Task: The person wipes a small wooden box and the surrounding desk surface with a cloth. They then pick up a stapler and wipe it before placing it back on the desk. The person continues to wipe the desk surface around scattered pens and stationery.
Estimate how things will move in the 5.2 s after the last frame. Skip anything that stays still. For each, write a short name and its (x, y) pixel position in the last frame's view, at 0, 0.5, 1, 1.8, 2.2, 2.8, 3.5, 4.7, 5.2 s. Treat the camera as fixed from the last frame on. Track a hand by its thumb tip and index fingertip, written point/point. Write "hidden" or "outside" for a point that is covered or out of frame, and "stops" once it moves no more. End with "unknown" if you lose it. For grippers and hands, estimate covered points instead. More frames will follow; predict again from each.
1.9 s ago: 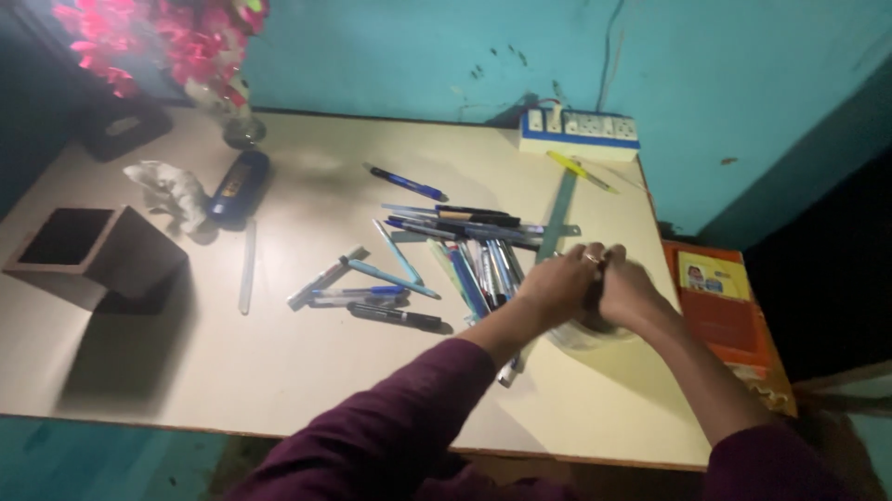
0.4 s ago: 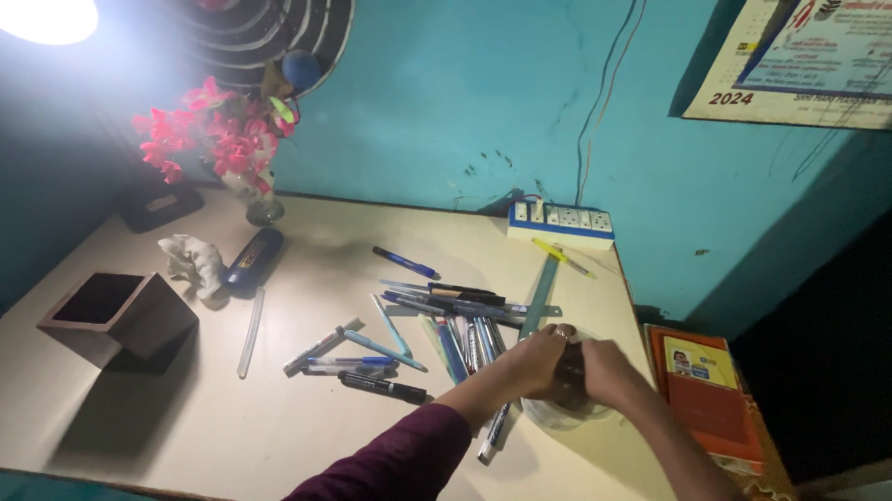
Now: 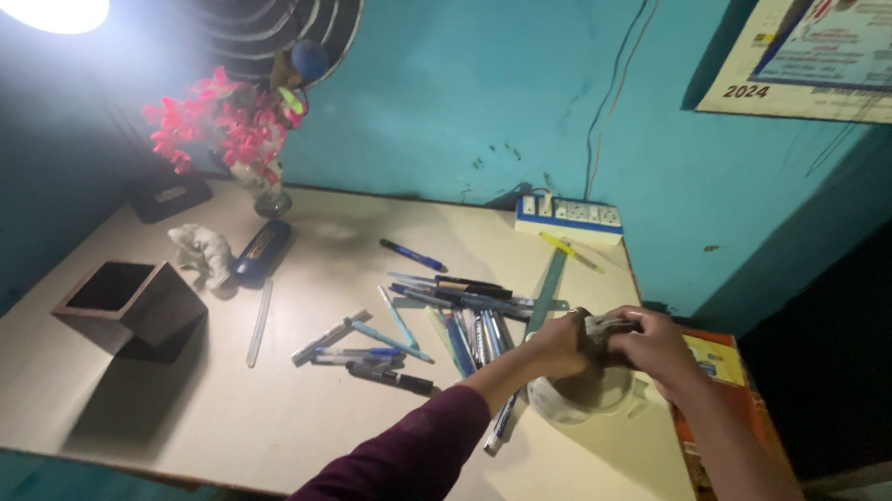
beige cleaning cloth: (599, 348) (610, 362) (588, 364) (594, 362) (593, 355) (580, 362) (587, 359) (599, 359) (600, 367)
left hand: (600, 369)/(584, 328) (593, 373)/(582, 333) (563, 313)/(569, 326) (564, 359)/(571, 303) (578, 373)/(597, 308) (578, 381)/(588, 329) (585, 360)/(579, 333) (586, 351)/(590, 321) (603, 375)/(620, 334)
right hand: (611, 342)/(603, 324) (605, 341)/(604, 348) (581, 322)/(564, 333) (590, 347)/(581, 343) (584, 359)/(572, 344) (574, 368)/(590, 352) (579, 375)/(589, 351) (594, 357)/(592, 355) (589, 383)/(594, 385)

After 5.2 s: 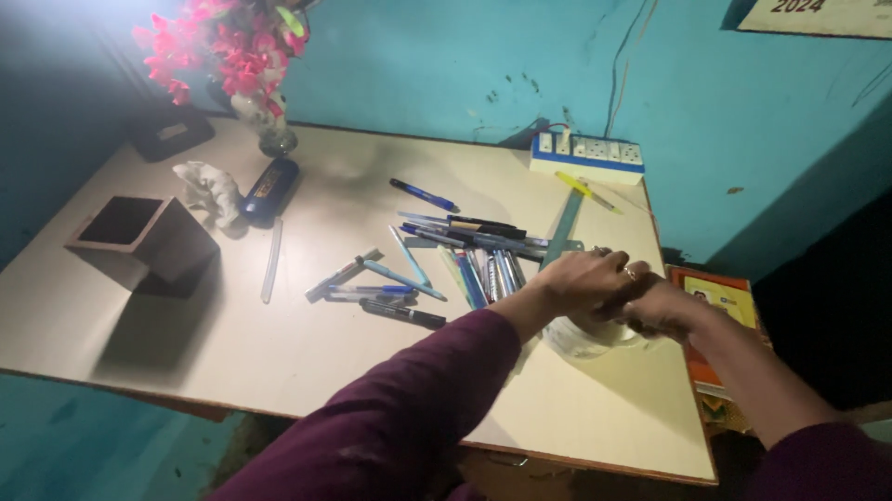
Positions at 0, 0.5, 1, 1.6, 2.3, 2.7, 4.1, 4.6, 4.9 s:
beige cleaning cloth: (620, 301) (613, 299) (612, 305) (637, 290) (606, 298) (606, 299) (631, 297) (574, 254) (534, 224)
left hand: (623, 308)/(644, 267) (600, 290)/(597, 284) (599, 289)/(597, 289) (617, 289)/(668, 265) (596, 285)/(592, 284) (596, 276)/(591, 283) (625, 286)/(623, 283) (616, 273)/(608, 277) (612, 276)/(605, 281)
right hand: (607, 317)/(611, 319) (593, 301)/(618, 295) (621, 293)/(629, 298) (636, 322)/(621, 310) (592, 295)/(601, 285) (585, 297)/(602, 288) (615, 310)/(628, 307) (607, 280)/(613, 281) (598, 287)/(610, 283)

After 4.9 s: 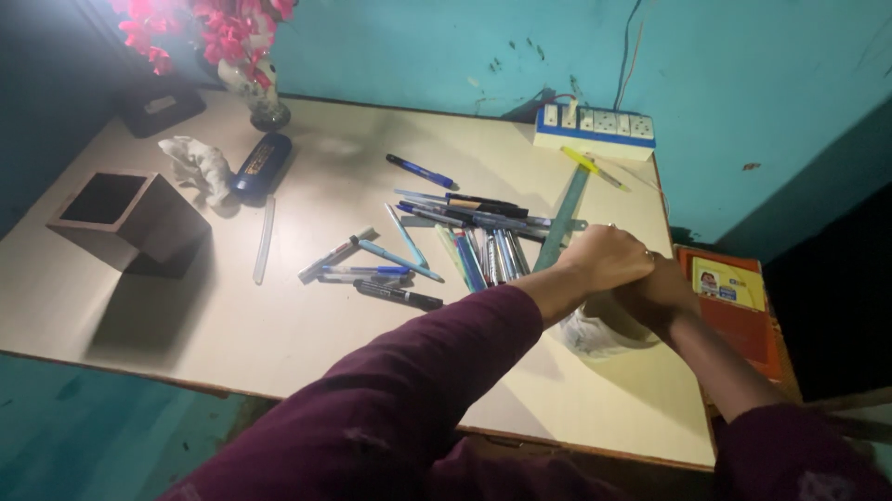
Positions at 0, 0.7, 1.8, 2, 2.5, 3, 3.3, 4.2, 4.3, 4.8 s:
beige cleaning cloth: (542, 209) (415, 113) (243, 170) (303, 169) (309, 189) (298, 226) (380, 154) (347, 88) (342, 60) (331, 139)
white marker pen: (336, 255) (336, 255) (336, 255) (336, 255) (336, 255) (336, 255) (357, 250) (361, 87) (355, 121) (332, 131)
left hand: (627, 264)/(619, 269) (373, 82)/(372, 52) (208, 142)/(238, 145) (271, 173)/(280, 163) (271, 136)/(267, 131) (296, 114)/(302, 141) (357, 259)/(347, 243) (368, 108)/(383, 106) (370, 87)/(385, 86) (330, 130)/(356, 145)
right hand: (610, 275)/(624, 270) (442, 98)/(432, 103) (268, 151)/(267, 140) (342, 161)/(351, 145) (388, 168)/(399, 162) (328, 165)/(346, 188) (397, 94)/(361, 105) (345, 131)/(341, 115) (327, 83)/(325, 74) (317, 129)/(341, 138)

